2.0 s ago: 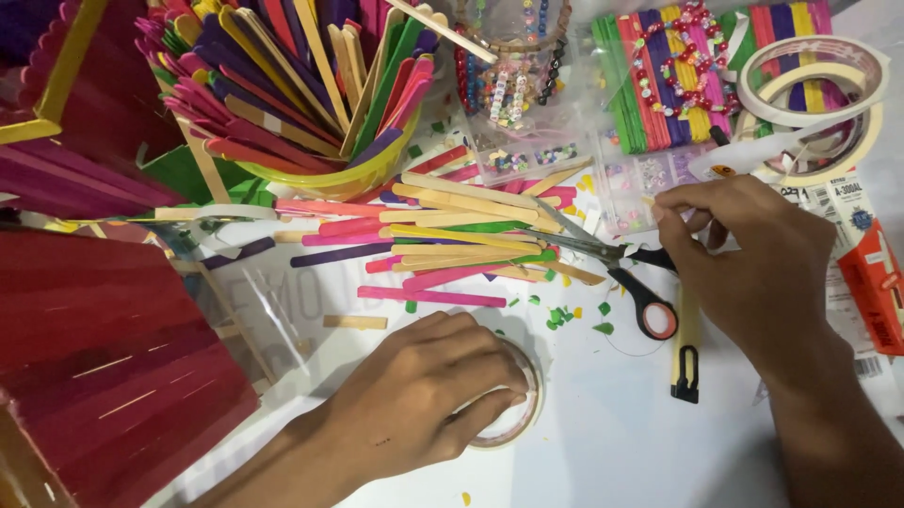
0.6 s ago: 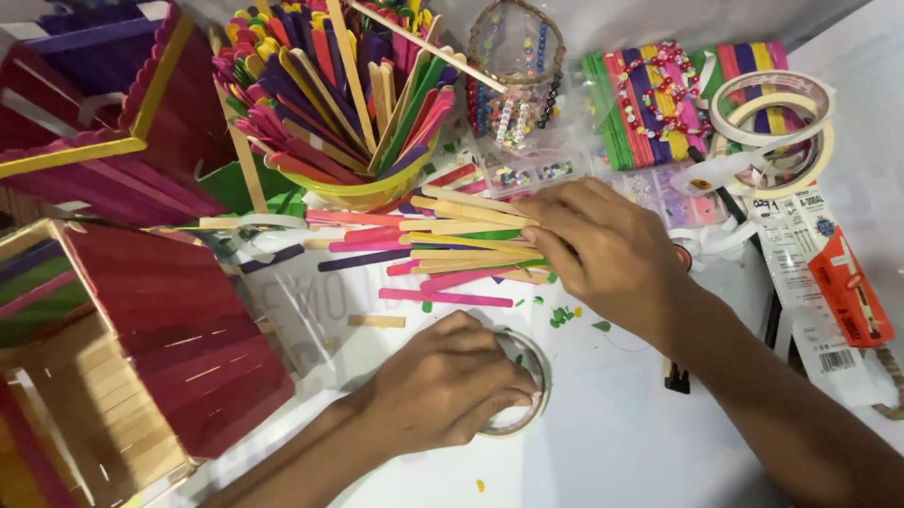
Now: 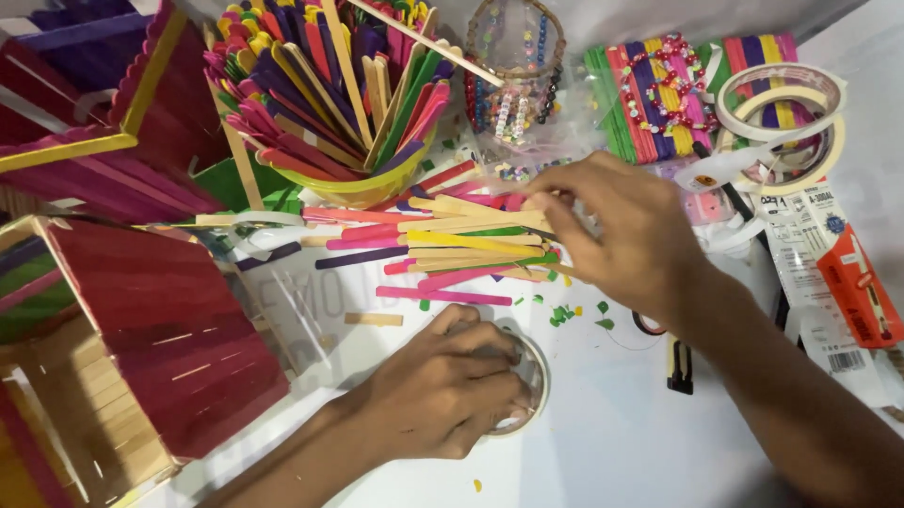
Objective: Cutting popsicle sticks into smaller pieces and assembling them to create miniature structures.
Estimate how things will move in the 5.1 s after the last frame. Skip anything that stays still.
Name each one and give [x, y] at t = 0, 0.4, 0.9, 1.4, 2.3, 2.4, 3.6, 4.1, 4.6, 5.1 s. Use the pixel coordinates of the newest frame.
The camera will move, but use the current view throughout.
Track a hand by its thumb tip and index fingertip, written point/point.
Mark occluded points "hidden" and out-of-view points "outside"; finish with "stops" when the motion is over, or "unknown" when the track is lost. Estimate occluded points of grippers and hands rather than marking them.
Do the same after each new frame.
black-handled scissors: [646, 319] [646, 319] [646, 319] [646, 319] [654, 328] [620, 340] [561, 359] stops
plain wooden popsicle stick: [494, 212] [623, 242] [539, 341] [493, 371] [514, 322] [518, 325] stops
left hand: [515, 391]/[506, 412] [511, 370]/[518, 367] [538, 364]/[557, 306] [506, 335]/[535, 304] [515, 334]/[542, 311] [516, 339]/[544, 328] [520, 340]/[538, 351] [521, 340]/[535, 351] [521, 338]/[541, 352] [519, 337]/[533, 357]
right hand: [535, 199]/[535, 189] [608, 272]/[613, 267] [549, 396]/[564, 360] [657, 314]/[653, 264] [679, 428]/[657, 314] [629, 453]/[602, 347] [594, 472]/[571, 384] [614, 478]/[573, 382] [601, 474]/[566, 381] [602, 483]/[569, 385]

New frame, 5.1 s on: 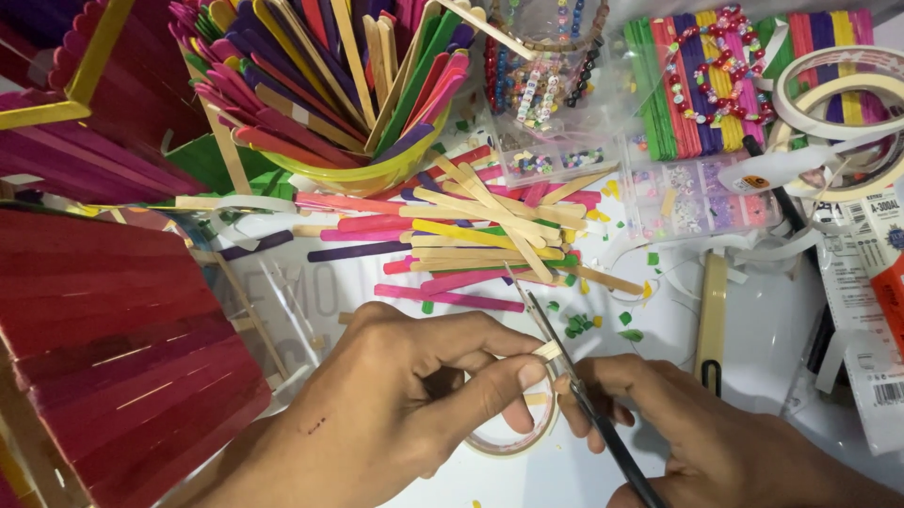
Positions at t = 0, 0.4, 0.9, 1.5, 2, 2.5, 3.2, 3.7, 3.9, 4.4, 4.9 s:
black-handled scissors: [572, 381] [573, 382] [651, 371] [690, 335] [631, 324] [638, 322] [641, 345] [628, 326] [627, 324] stops
plain wooden popsicle stick: [542, 354] [544, 355] [518, 346] [584, 411] [525, 283] [557, 241] [561, 264] [560, 264] [561, 264] [560, 265] [567, 278]
left hand: [536, 368]/[551, 389] [538, 370]/[552, 390] [528, 361]/[519, 325] [530, 443]/[561, 414] [515, 303]/[543, 271] [545, 261]/[574, 223] [544, 284]/[573, 247] [542, 281]/[573, 244] [541, 281]/[572, 244] [542, 281]/[574, 244] [549, 291]/[581, 262]
right hand: outside/[580, 398] [603, 507]/[576, 385] [656, 493]/[603, 354] [606, 410]/[645, 347] [584, 409]/[604, 342] [595, 409]/[620, 345] [625, 444]/[621, 360] [620, 434]/[618, 351] [617, 427]/[620, 350] [618, 426]/[620, 345] [606, 433]/[622, 353]

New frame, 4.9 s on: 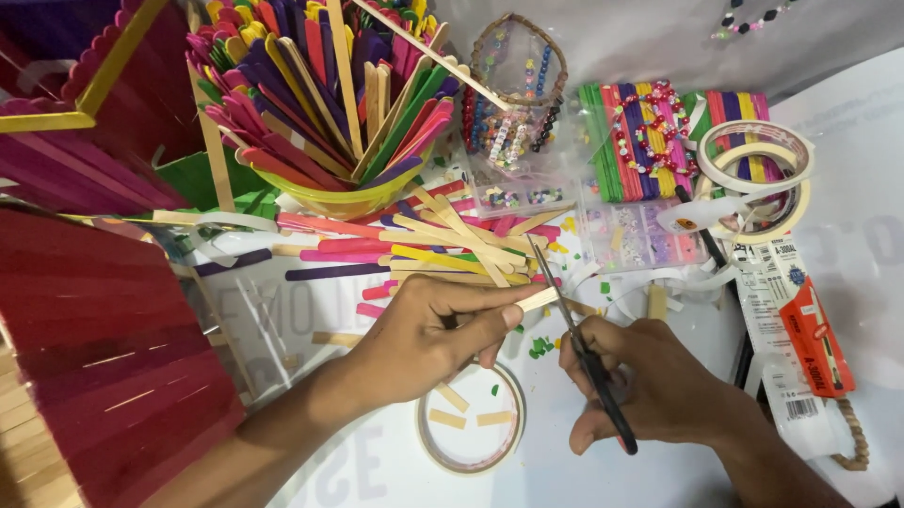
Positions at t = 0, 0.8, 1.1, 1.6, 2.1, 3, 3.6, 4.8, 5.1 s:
black-handled scissors: [579, 343] [621, 279] stops
plain wooden popsicle stick: [533, 302] [448, 244] [459, 289] [473, 293] [553, 383] [551, 420] [514, 368] [548, 340] [542, 347]
short wooden stick piece: [494, 418] [494, 418] [494, 418] [539, 385] [581, 354] [576, 370] [541, 316] [539, 338] [533, 348]
left hand: [517, 313]/[545, 289] [447, 256]/[466, 239] [469, 271]/[467, 254] [482, 278]/[471, 243] [570, 379]/[579, 342] [566, 397]/[585, 377] [538, 337]/[556, 323] [548, 355]/[558, 334] [553, 360]/[559, 335]
right hand: [566, 450]/[580, 374] [655, 343]/[648, 263] [497, 452]/[497, 414] [492, 449]/[501, 441] [592, 354]/[607, 338] [587, 377]/[598, 356] [553, 326]/[562, 306] [557, 359]/[566, 302] [562, 361]/[569, 347]

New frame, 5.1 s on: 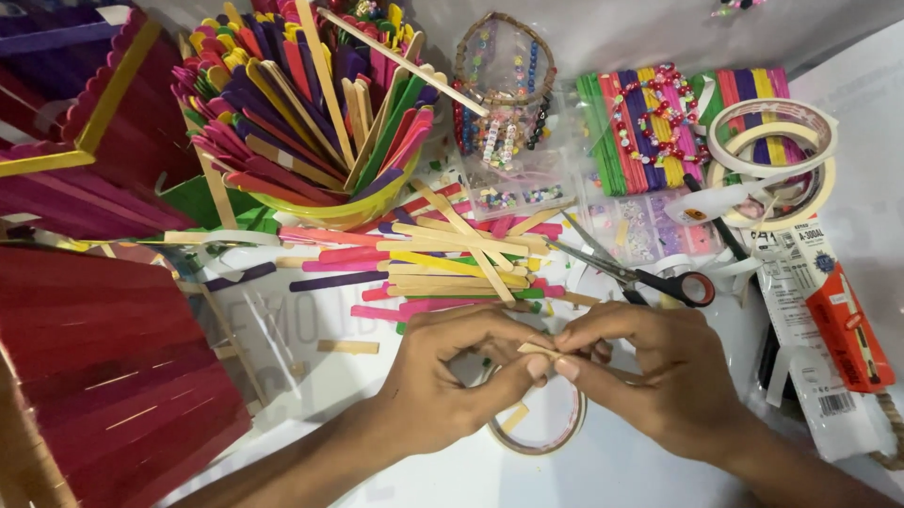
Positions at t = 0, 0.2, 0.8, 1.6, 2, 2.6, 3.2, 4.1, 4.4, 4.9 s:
black-handled scissors: [629, 278] [629, 278] [629, 278] [629, 278] [629, 278] [625, 279] [645, 283] [671, 276] [628, 338] [604, 363]
plain wooden popsicle stick: [537, 350] [551, 359] [547, 365] [548, 359] [571, 265] [539, 220] [516, 201] [534, 224] [533, 214] [542, 217]
short wooden stick piece: [534, 349] [551, 359] [547, 365] [527, 307] [519, 284] [484, 256] [468, 246] [485, 262] [481, 256] [486, 263]
left hand: [544, 364]/[551, 337] [538, 364]/[546, 343] [544, 375]/[546, 352] [541, 373]/[541, 354] [495, 297]/[501, 288] [464, 267]/[472, 268] [447, 258]/[452, 261] [460, 271]/[468, 282] [456, 268]/[465, 273] [463, 276]/[468, 277]
right hand: [561, 363]/[567, 349] [565, 364]/[565, 354] [569, 375]/[575, 368] [557, 367]/[560, 368] [674, 307]/[657, 277] [661, 338]/[635, 267] [698, 336]/[678, 264] [698, 346]/[684, 284] [652, 442]/[624, 319] [629, 489]/[598, 387]

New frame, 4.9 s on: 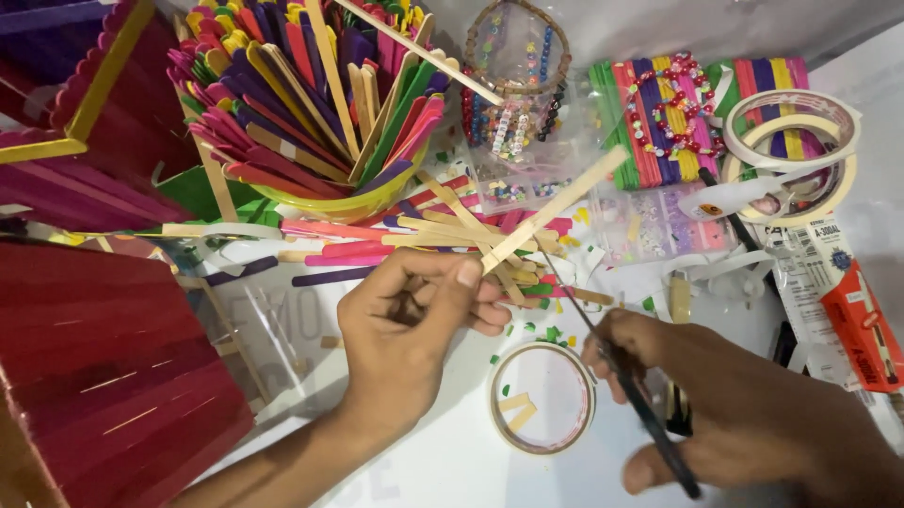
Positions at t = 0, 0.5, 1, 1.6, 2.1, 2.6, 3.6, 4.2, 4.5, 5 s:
black-handled scissors: [614, 361] [578, 354] [562, 355] [564, 358] [556, 351] [558, 353] [645, 278] [607, 325] [622, 322] [631, 307]
plain wooden popsicle stick: [554, 210] [589, 249] [602, 270] [604, 276] [598, 271] [608, 289] [541, 295] stops
short wooden stick piece: [494, 258] [522, 288] [529, 302] [533, 304] [528, 303] [537, 320] hidden [564, 364] [593, 371] [599, 349]
left hand: [471, 271]/[475, 272] [500, 303]/[503, 298] [512, 312]/[515, 308] [516, 317]/[519, 312] [514, 319]/[517, 308] [523, 333]/[522, 321] [561, 369]/[559, 357] [563, 377]/[552, 366] [572, 407]/[525, 391] [520, 328]/[485, 325]
right hand: [637, 488]/[606, 384] [582, 492]/[572, 379] [569, 478]/[556, 385] [572, 475]/[556, 389] [553, 468]/[557, 385] [561, 485]/[548, 372] [589, 335]/[601, 293] [574, 379]/[582, 352] [588, 383]/[603, 359] [597, 362]/[627, 343]

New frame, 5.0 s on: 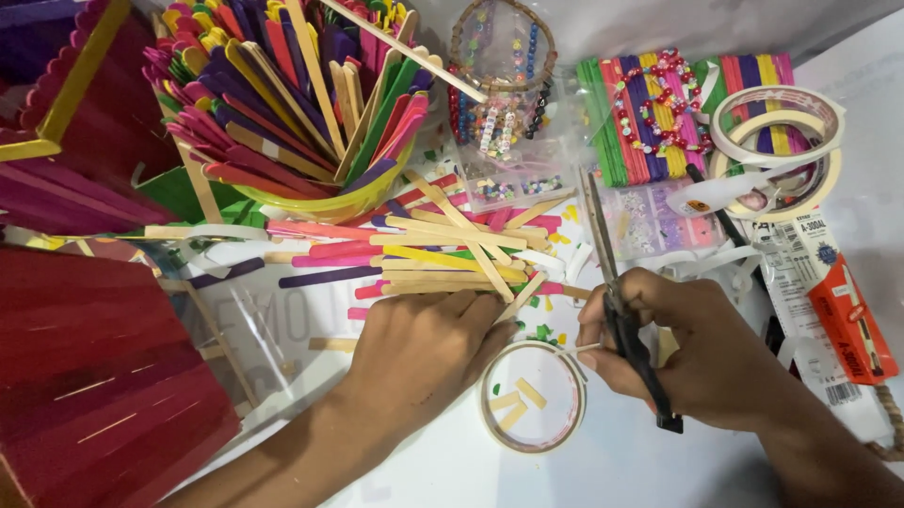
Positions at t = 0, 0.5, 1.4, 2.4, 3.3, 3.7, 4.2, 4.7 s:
black-handled scissors: [617, 305] [645, 271] [626, 243] [652, 244] [656, 280] [648, 272] [643, 264] [641, 265]
plain wooden popsicle stick: [524, 296] [565, 322] [536, 313] [530, 335] [526, 334] [539, 345] stops
short wooden stick piece: [588, 347] [576, 331] [547, 300] [557, 302] [553, 300] [558, 306] [553, 305] [549, 303]
left hand: [509, 327]/[474, 325] [536, 354]/[544, 337] [534, 326]/[526, 322] [542, 323]/[551, 321] [538, 319]/[543, 316] [550, 335]/[549, 320] [559, 334]/[566, 300] [555, 334]/[562, 295]
right hand: [586, 360]/[615, 340] [580, 344]/[609, 313] [555, 303]/[575, 284] [568, 307]/[585, 277] [560, 308]/[599, 289] [567, 317]/[594, 285] [562, 307]/[593, 282] [559, 306]/[587, 284]

